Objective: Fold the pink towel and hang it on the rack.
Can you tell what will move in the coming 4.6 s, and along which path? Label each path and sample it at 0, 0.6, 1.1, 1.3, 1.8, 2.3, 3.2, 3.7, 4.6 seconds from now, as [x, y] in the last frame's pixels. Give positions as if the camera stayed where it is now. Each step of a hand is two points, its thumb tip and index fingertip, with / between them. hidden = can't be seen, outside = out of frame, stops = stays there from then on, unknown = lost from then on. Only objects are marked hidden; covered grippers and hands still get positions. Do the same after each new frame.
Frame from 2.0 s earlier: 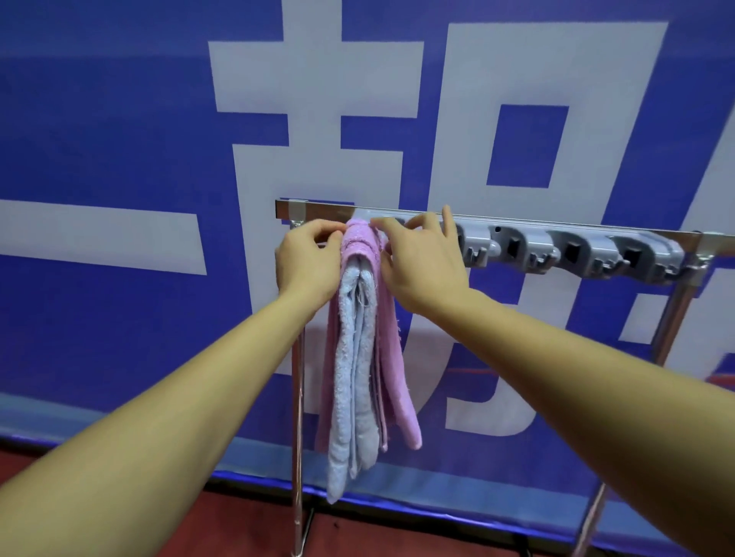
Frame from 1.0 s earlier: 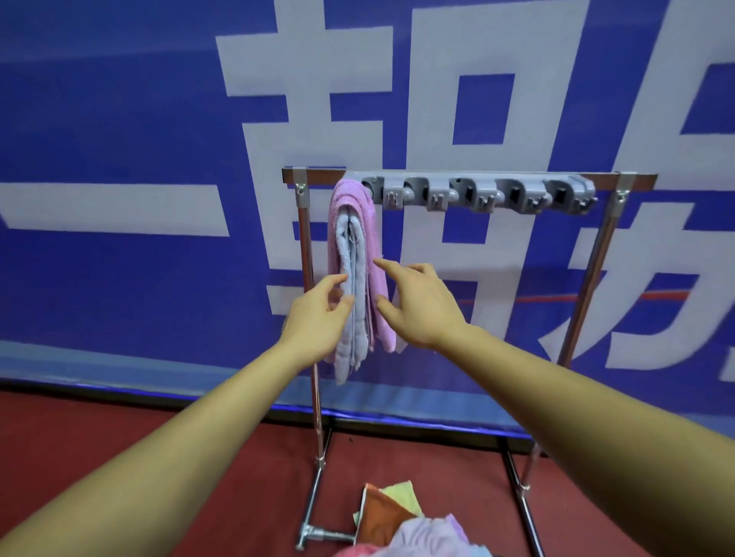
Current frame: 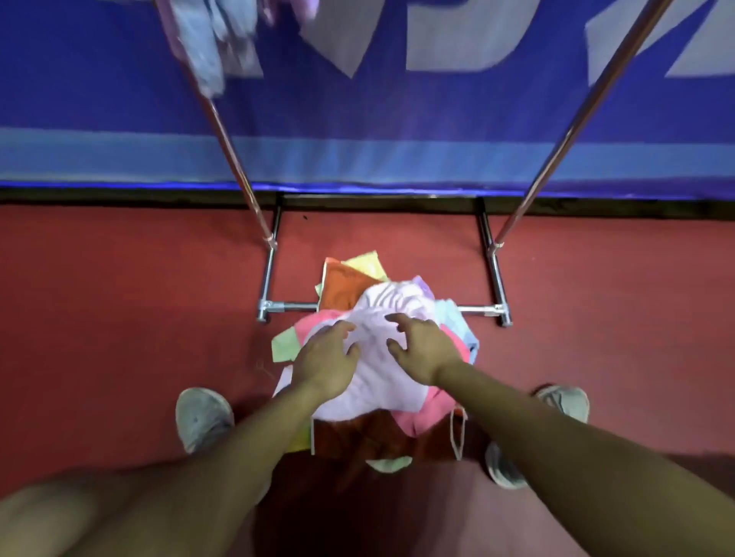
light pink towel: [373, 350] [372, 347] [369, 344] [372, 314] [370, 351] [380, 288] [390, 306] [389, 292] [384, 290]
left hand: [357, 342]/[355, 326] [363, 356]/[363, 341] [377, 349]/[366, 314] [359, 308]/[352, 320] [376, 270]/[380, 278] [386, 320]/[376, 292] [372, 294]/[376, 270] [381, 276]/[374, 291] [376, 308]/[348, 317]
right hand: [391, 344]/[389, 321] [404, 375]/[405, 368] [403, 295]/[388, 301] [411, 273]/[387, 258] [376, 325]/[383, 322] [395, 260]/[388, 273] [400, 271]/[400, 272] [408, 292]/[419, 266] [435, 250]/[433, 251]

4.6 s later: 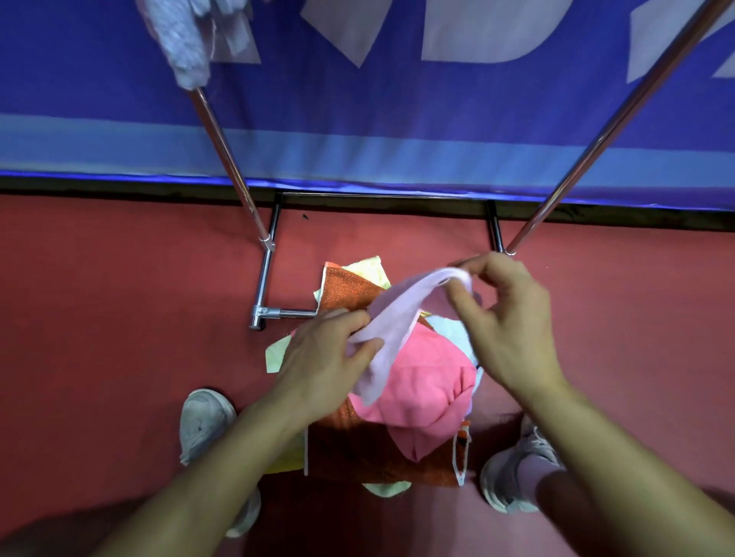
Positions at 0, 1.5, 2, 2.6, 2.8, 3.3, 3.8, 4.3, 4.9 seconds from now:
light pink towel: [390, 322] [393, 325] [400, 353] [385, 351] [384, 337] [389, 305] [389, 300] [391, 304] [444, 251]
left hand: [380, 340]/[349, 352] [372, 297]/[378, 275] [391, 357]/[409, 330] [384, 308]/[381, 317] [380, 309]/[372, 307] [375, 276]/[372, 282] [382, 284]/[403, 281] [360, 313]/[377, 261] [420, 357]/[404, 339]
right hand: [453, 280]/[449, 280] [403, 332]/[396, 328] [421, 349]/[405, 357] [416, 353]/[418, 346] [438, 320]/[428, 322] [415, 276]/[409, 284] [399, 279]/[386, 282] [419, 271]/[406, 275] outside/[546, 10]

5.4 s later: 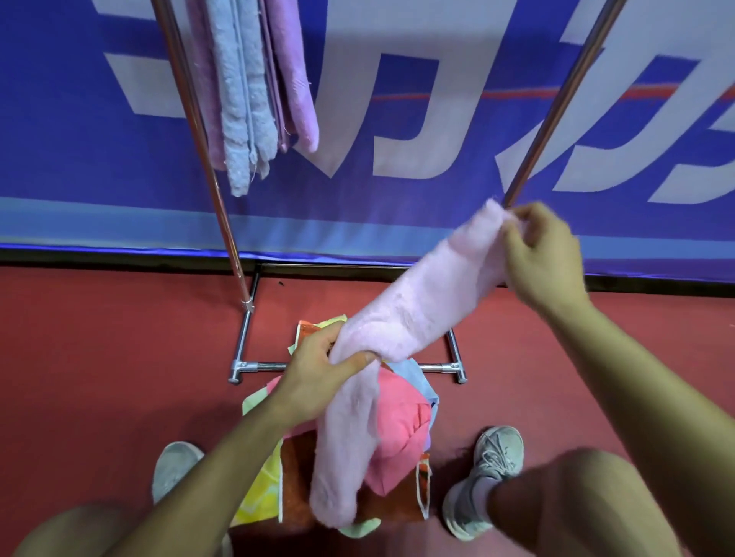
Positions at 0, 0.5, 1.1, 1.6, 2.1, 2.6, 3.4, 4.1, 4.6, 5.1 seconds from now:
light pink towel: [377, 339] [376, 368] [375, 383] [365, 356] [345, 266] [347, 1] outside outside stops
left hand: [374, 350]/[368, 339] [386, 362]/[379, 359] [369, 412]/[357, 398] [364, 326]/[361, 312] [330, 213]/[341, 202] outside outside outside outside outside
right hand: [509, 221]/[502, 222] [402, 355]/[389, 339] [394, 350]/[396, 359] [389, 322]/[388, 330] [397, 195]/[388, 178] outside outside outside outside outside

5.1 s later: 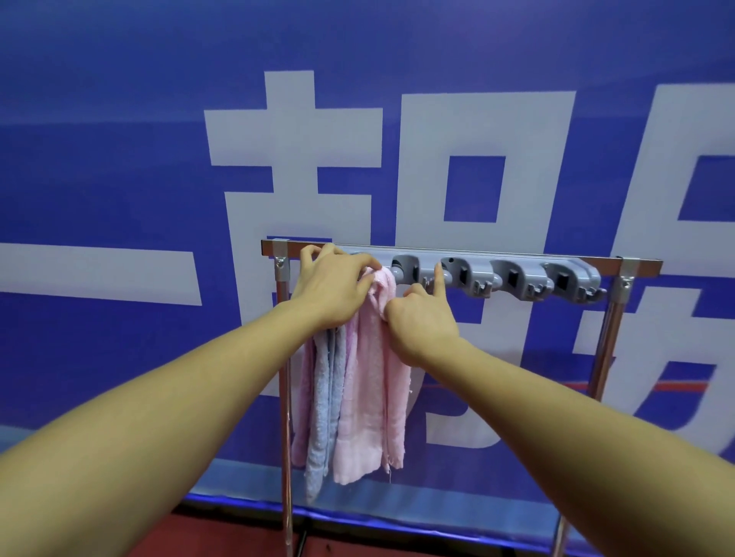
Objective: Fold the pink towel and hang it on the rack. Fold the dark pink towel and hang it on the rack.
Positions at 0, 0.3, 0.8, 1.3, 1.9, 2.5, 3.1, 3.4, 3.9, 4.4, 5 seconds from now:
light pink towel: [372, 377] [370, 375] [371, 484] stops
left hand: [372, 265]/[379, 264] [367, 267]/[376, 263] [363, 327]/[371, 303] outside/[362, 545] outside outside outside outside outside outside outside
right hand: [401, 317]/[399, 319] [381, 311]/[401, 303] [390, 329]/[397, 286] outside/[412, 543] outside outside outside outside outside outside outside

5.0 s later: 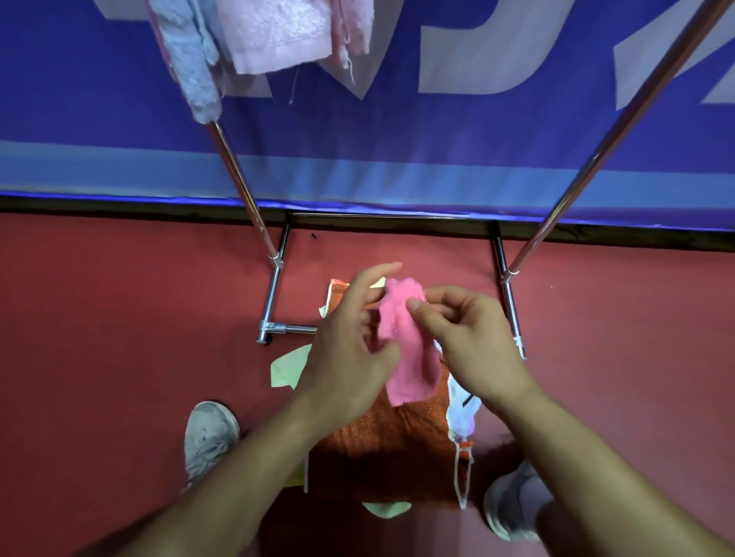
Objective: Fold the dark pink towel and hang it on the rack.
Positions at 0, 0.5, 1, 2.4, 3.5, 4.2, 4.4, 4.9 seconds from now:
dark pink towel: [405, 342] [371, 345] [380, 337] [389, 311] [395, 318] [351, 334] [356, 338] [375, 356]
left hand: [386, 349]/[406, 278] [387, 284]/[361, 311] [357, 305]/[353, 307] [381, 300]/[382, 296] [378, 307]/[383, 298] [352, 299]/[363, 287] [364, 312]/[373, 304] [367, 341]/[378, 333]
right hand: [411, 303]/[407, 309] [371, 330]/[379, 301] [417, 289]/[402, 290] [401, 290]/[399, 299] [433, 304]/[436, 305] [391, 334]/[383, 284] [389, 334]/[385, 265] [393, 370]/[391, 310]

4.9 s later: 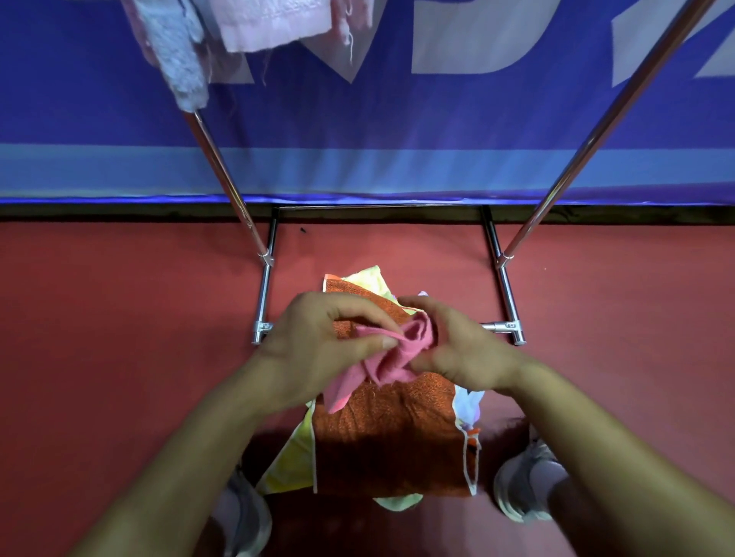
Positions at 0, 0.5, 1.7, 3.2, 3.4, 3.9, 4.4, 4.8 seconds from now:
dark pink towel: [385, 354] [365, 324] hidden hidden hidden hidden outside outside
left hand: [384, 342]/[397, 332] [346, 291]/[353, 282] unknown
right hand: [408, 368]/[399, 305] [442, 307]/[452, 302] unknown

